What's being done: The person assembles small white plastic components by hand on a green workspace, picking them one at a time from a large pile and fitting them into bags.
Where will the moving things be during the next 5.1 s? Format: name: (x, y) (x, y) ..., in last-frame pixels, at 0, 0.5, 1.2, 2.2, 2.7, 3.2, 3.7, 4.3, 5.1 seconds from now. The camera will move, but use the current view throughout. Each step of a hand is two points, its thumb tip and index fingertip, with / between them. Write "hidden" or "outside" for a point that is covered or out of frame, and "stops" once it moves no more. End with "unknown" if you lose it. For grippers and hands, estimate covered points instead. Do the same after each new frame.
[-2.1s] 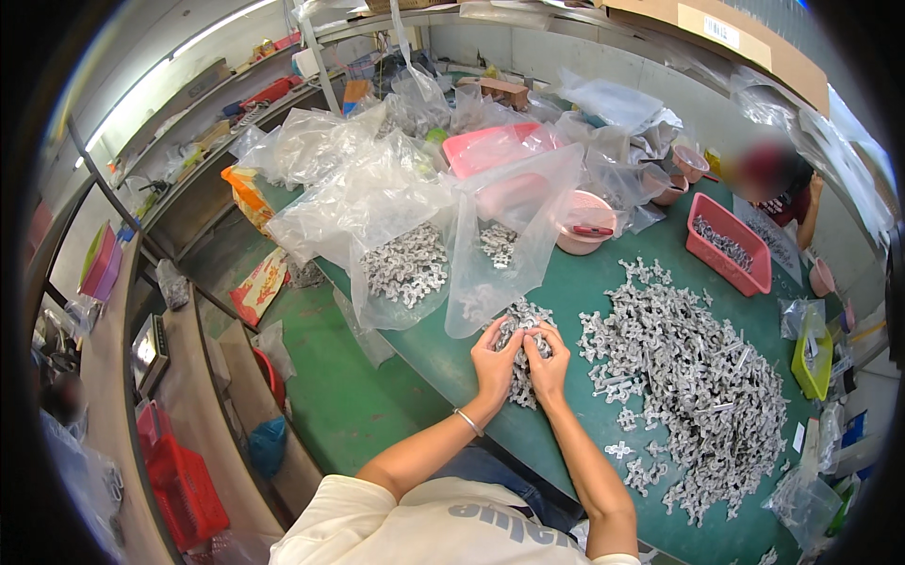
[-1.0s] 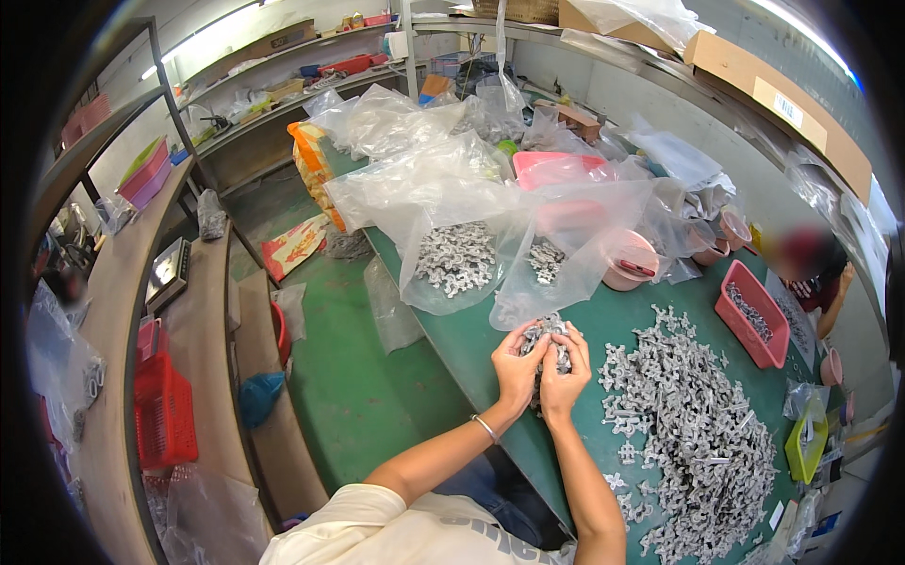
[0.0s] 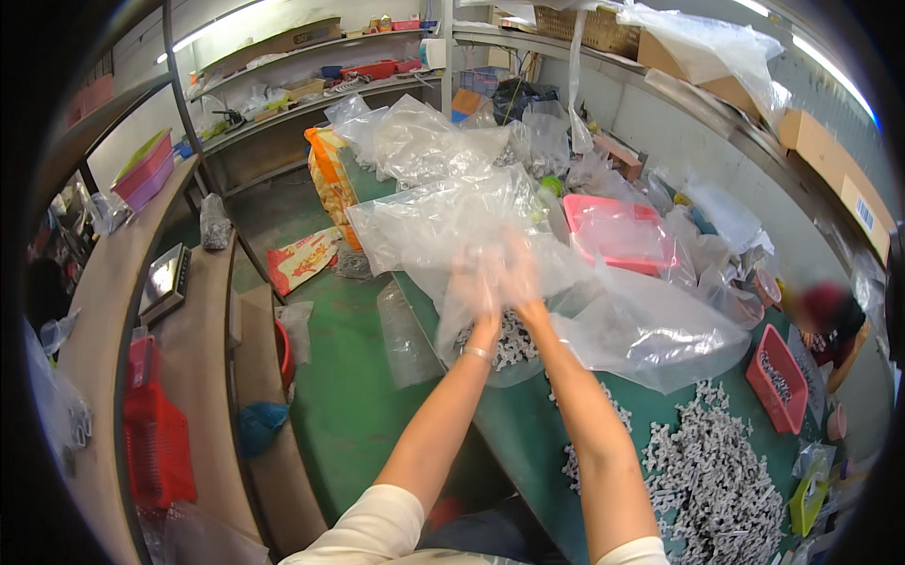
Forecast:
handful of grey-white components: (583, 445) (583, 445) (627, 485) (628, 480) (630, 467) (640, 431) (637, 426) (545, 339) hidden
left hand: (481, 267)/(475, 259) (568, 381)/(568, 359) (584, 461)/(597, 431) (570, 482)/(603, 450) (579, 463)/(605, 445) (610, 427)/(613, 417) (609, 414)/(609, 402) (522, 325)/(521, 318) (566, 474)/(581, 434)
right hand: (493, 261)/(505, 239) (612, 428)/(612, 409) (600, 477)/(612, 439) (591, 497)/(609, 464) (602, 475)/(615, 452) (620, 425)/(627, 415) (616, 410)/(622, 403) (531, 311)/(536, 306) (596, 449)/(611, 404)

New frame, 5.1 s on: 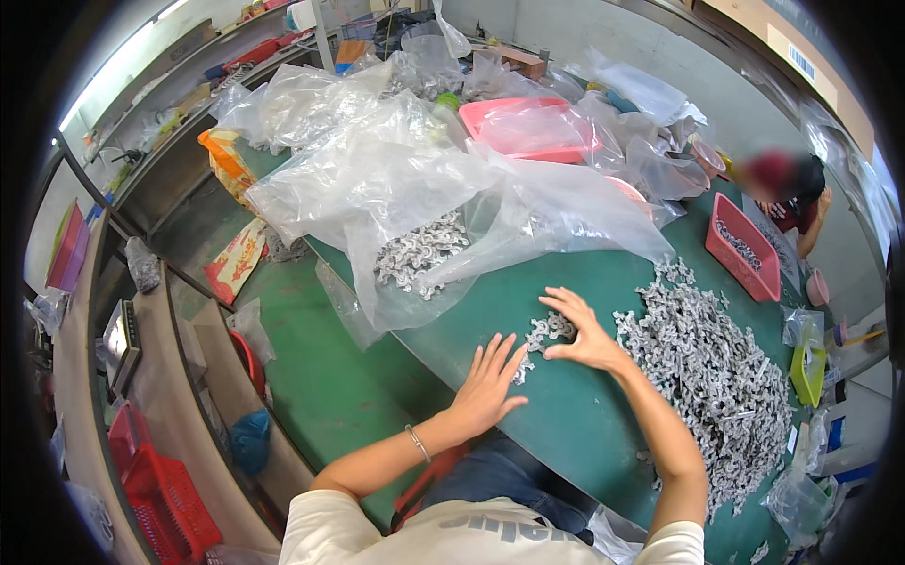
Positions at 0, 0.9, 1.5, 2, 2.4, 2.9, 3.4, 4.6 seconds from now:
small handful of grey-white components: (547, 333) (503, 389) (490, 429) (489, 454) (480, 471) (418, 325) hidden hidden
loose batch of grey-white components: hidden hidden hidden hidden hidden hidden (665, 362) (659, 380)
left hand: (522, 393)/(521, 346) (484, 407)/(509, 423) (489, 419)/(512, 421) (493, 425)/(516, 435) (492, 448)/(508, 454) (409, 302)/(428, 293) (462, 323)/(442, 295) (652, 376)/(669, 351)
right hand: (544, 357)/(543, 304) (494, 415)/(489, 389) (490, 457)/(480, 442) (502, 473)/(494, 464) (499, 486)/(487, 479) (450, 334)/(428, 327) (576, 409)/(580, 385) (665, 400)/(689, 380)

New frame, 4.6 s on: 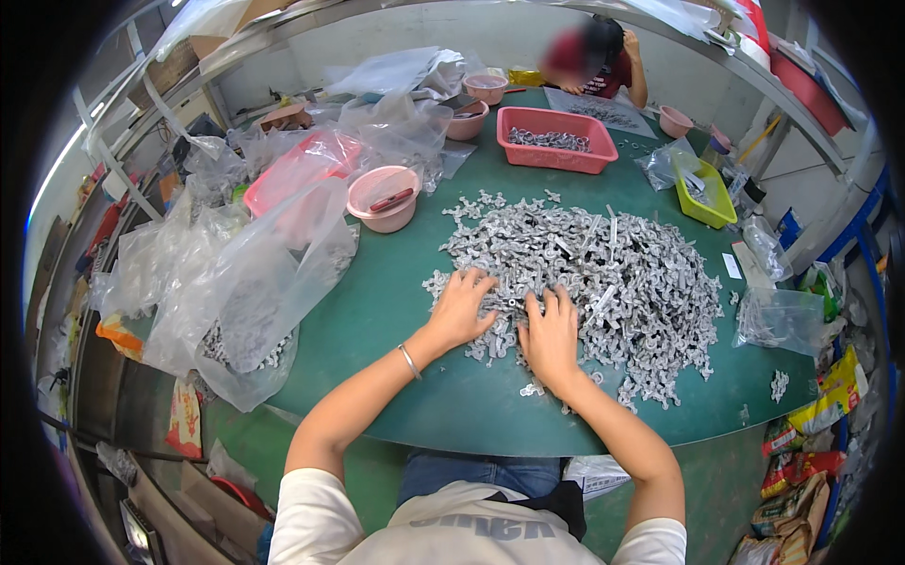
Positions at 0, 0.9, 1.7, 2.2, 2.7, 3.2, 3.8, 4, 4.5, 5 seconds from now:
loose batch of grey-white components: (502, 314) (473, 353) stops
small grey-white component: hidden hidden (514, 415) (515, 417) (512, 421) (510, 420) (312, 359) stops
small grey-white component: hidden hidden hidden hidden hidden hidden hidden hidden (482, 376) (473, 395)
left hand: (495, 314)/(495, 282) (417, 365)/(411, 341) (501, 428)/(507, 404) (498, 430)/(500, 420) (491, 422)/(497, 430) (482, 420)/(488, 428) (317, 377)/(314, 373) (401, 389)/(399, 376) (434, 369)/(436, 361) (454, 401)/(460, 389)
right hand: (522, 327)/(531, 295) (550, 376)/(551, 362) (523, 411)/(519, 404) (531, 431)/(528, 413) (538, 419)/(529, 428) (538, 418)/(527, 420) (544, 372)/(550, 353) (551, 372)/(553, 349) (493, 389)/(479, 375) (492, 402)/(489, 385)

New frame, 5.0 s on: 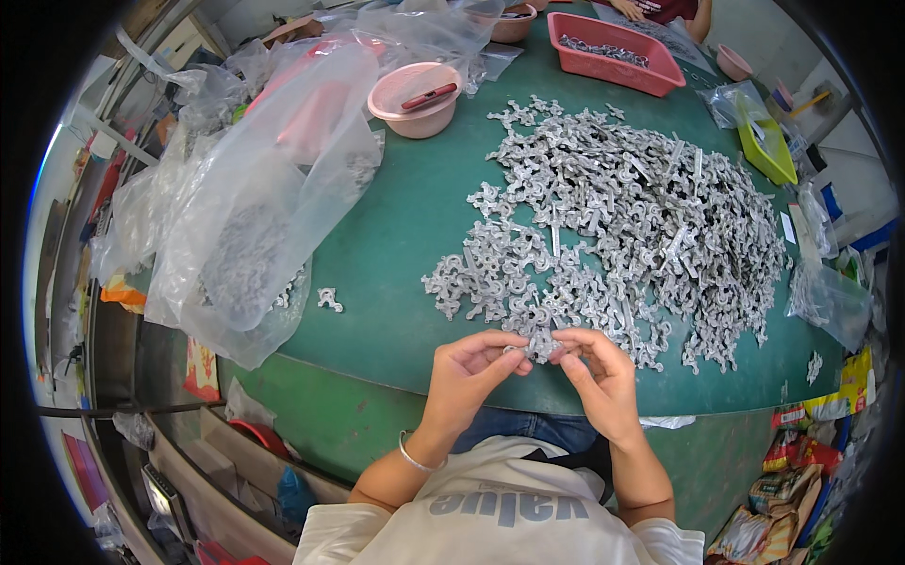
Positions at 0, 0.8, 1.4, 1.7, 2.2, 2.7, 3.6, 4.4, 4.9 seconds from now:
small grey-white component: (539, 346) (563, 396) (571, 406) (572, 404) (575, 407) (577, 412) (623, 437) (613, 409) (602, 398)
left hand: (516, 354)/(523, 338) (536, 417)/(550, 395) (540, 425)/(554, 404) (539, 422)/(552, 400) (543, 428)/(554, 404) (543, 432)/(556, 409) (599, 475)/(632, 405) (573, 408)/(598, 407) (565, 399)/(590, 399)
right hand: (561, 356)/(559, 335) (583, 382)/(582, 376) (591, 390)/(594, 385) (592, 393)/(596, 386) (595, 396)/(596, 387) (601, 399)/(601, 396) unknown

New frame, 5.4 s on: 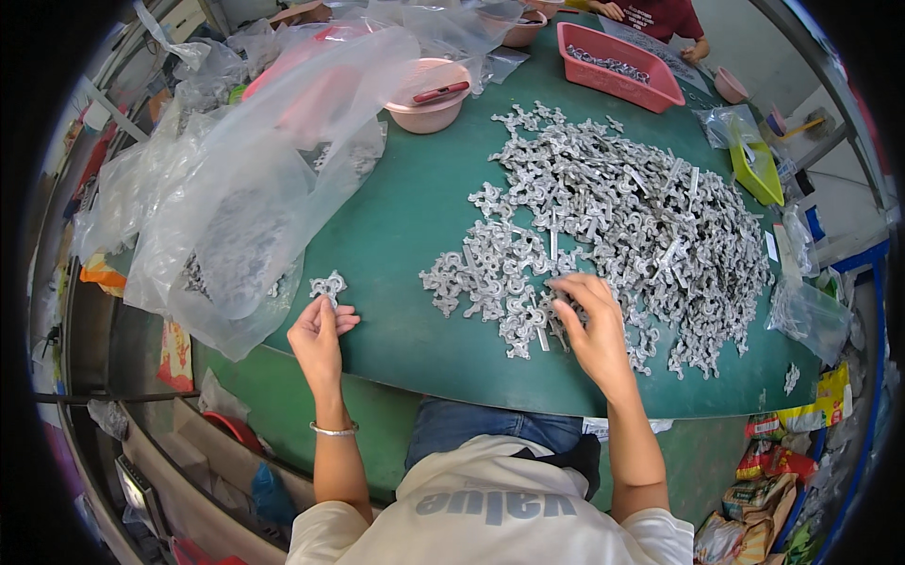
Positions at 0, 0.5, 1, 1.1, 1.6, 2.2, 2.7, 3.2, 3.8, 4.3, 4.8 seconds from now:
small grey-white component: (560, 297) (540, 311) (559, 360) (560, 364) (550, 364) (339, 286) stops
small grey-white component: hidden hidden hidden hidden hidden hidden (548, 336) (552, 370) (557, 379) (586, 393) (617, 412)
left hand: (330, 301)/(335, 292) (482, 356)/(477, 319) (526, 369)/(532, 350) (525, 369)/(534, 352) (508, 360)/(518, 348) (322, 293)/(326, 287) (493, 376)/(489, 337) (524, 380)/(528, 362) (524, 382)/(533, 368) (552, 386)/(566, 375) (592, 390)/(608, 386)
right hand: (558, 304)/(560, 285) (552, 305)/(552, 302) (568, 374)/(567, 340) (572, 377)/(569, 348) (566, 379)/(568, 349) (549, 334)/(544, 308) (548, 342)/(548, 315) (565, 380)/(560, 353) (568, 391)/(573, 367) (587, 409)/(602, 385) (606, 430)/(633, 413)

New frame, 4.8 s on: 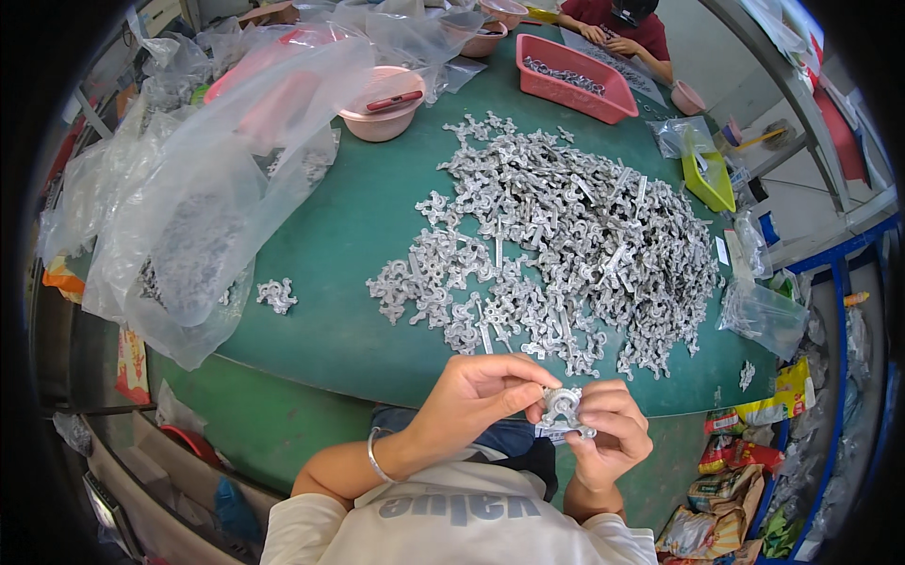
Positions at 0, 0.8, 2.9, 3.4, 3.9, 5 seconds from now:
left hand: (536, 393)/(551, 388) (544, 405)/(563, 381) (535, 376)/(554, 390) (545, 411)/(553, 397) (525, 370)/(543, 391) (525, 392)/(536, 395)
right hand: (553, 431)/(579, 414) (540, 437)/(571, 425) (542, 434)/(569, 421) (541, 433)/(566, 423) (542, 432)/(567, 420) (589, 406)/(571, 420)

